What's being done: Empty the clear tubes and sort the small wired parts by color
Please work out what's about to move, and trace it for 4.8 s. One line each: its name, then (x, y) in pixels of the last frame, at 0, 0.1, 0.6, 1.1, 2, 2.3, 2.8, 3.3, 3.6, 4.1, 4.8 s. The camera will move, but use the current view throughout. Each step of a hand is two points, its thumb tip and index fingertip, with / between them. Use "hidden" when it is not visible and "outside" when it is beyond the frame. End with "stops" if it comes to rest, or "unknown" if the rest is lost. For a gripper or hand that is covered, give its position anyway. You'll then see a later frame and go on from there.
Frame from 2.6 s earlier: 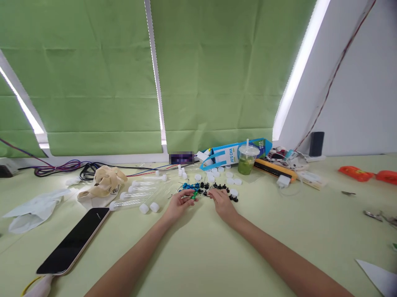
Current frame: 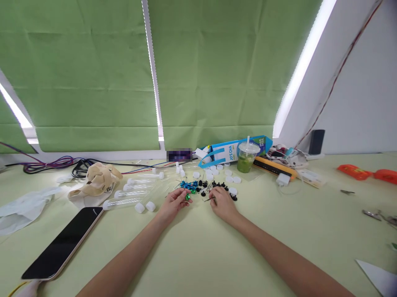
green metal part with wire stem: (187, 198) (187, 198) (179, 191) (181, 192) (188, 198) (187, 199) hidden hidden hidden hidden hidden
small thin metal hex key: (208, 200) (208, 199) (198, 207) (201, 205) (198, 209) (200, 212) (207, 204) (206, 207) (206, 205) (206, 201) (206, 196)
left hand: (187, 192)/(190, 193) (186, 192)/(190, 193) (179, 186)/(181, 186) (179, 187)/(182, 187) (186, 191)/(189, 196) (186, 191)/(189, 196) (192, 196)/(195, 201) (195, 199)/(198, 205) (194, 199)/(198, 204) (190, 197)/(193, 204) (191, 197)/(192, 205)
right hand: (215, 199)/(210, 198) (216, 199)/(209, 196) (204, 206)/(198, 208) (200, 207)/(197, 200) (200, 210)/(198, 210) (199, 212)/(200, 215) (205, 203)/(206, 204) (203, 206)/(204, 208) (202, 208)/(205, 212) (209, 203)/(206, 206) (208, 196)/(205, 199)

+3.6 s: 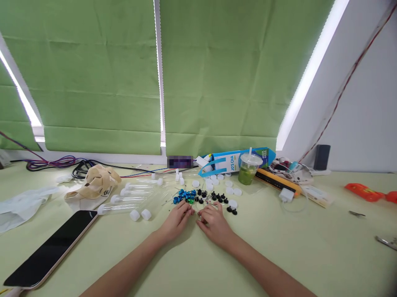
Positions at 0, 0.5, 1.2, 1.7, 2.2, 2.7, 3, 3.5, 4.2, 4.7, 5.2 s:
small thin metal hex key: (203, 217) (203, 213) (204, 208) hidden hidden hidden hidden hidden hidden hidden hidden
right hand: (200, 220)/(202, 225) (206, 216)/(204, 218) (206, 208)/(203, 211) (201, 215)/(197, 218) (199, 216)/(192, 216) (199, 216)/(190, 215) (199, 216)/(190, 215) (199, 216)/(190, 215) (198, 215)/(190, 214) (199, 216)/(191, 214) (206, 214)/(202, 218)

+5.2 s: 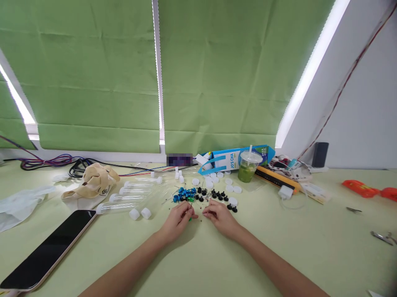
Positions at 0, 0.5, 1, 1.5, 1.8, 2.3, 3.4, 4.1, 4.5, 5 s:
green metal part with wire stem: hidden (195, 217) (195, 212) (194, 210) (194, 210) hidden (187, 216) (189, 215) (189, 214) (187, 210)
left hand: (192, 209)/(193, 218) (196, 212)/(198, 221) (196, 212)/(196, 221) (196, 212)/(195, 222) (195, 211)/(195, 221) (194, 211)/(195, 221) (190, 206)/(191, 213) (192, 206)/(192, 213) (190, 204)/(192, 210) (189, 202)/(192, 205)
right hand: (207, 212)/(203, 216) (207, 223)/(202, 225) (206, 220)/(199, 222) (205, 218)/(198, 222) (206, 219)/(198, 221) (206, 219)/(198, 220) (208, 219)/(198, 218) (203, 215)/(200, 219) stops

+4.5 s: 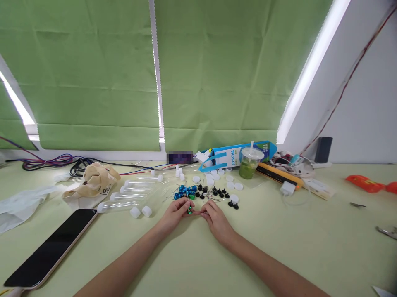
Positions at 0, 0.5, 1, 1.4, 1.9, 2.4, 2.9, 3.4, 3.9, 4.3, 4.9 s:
left hand: (191, 202)/(193, 207) (190, 200)/(193, 203) (191, 201)/(196, 200) (195, 210)/(198, 204) (198, 217)/(199, 211) (198, 217)/(198, 211) (198, 217)/(195, 213) (199, 217)/(194, 212) (200, 212)/(194, 209) stops

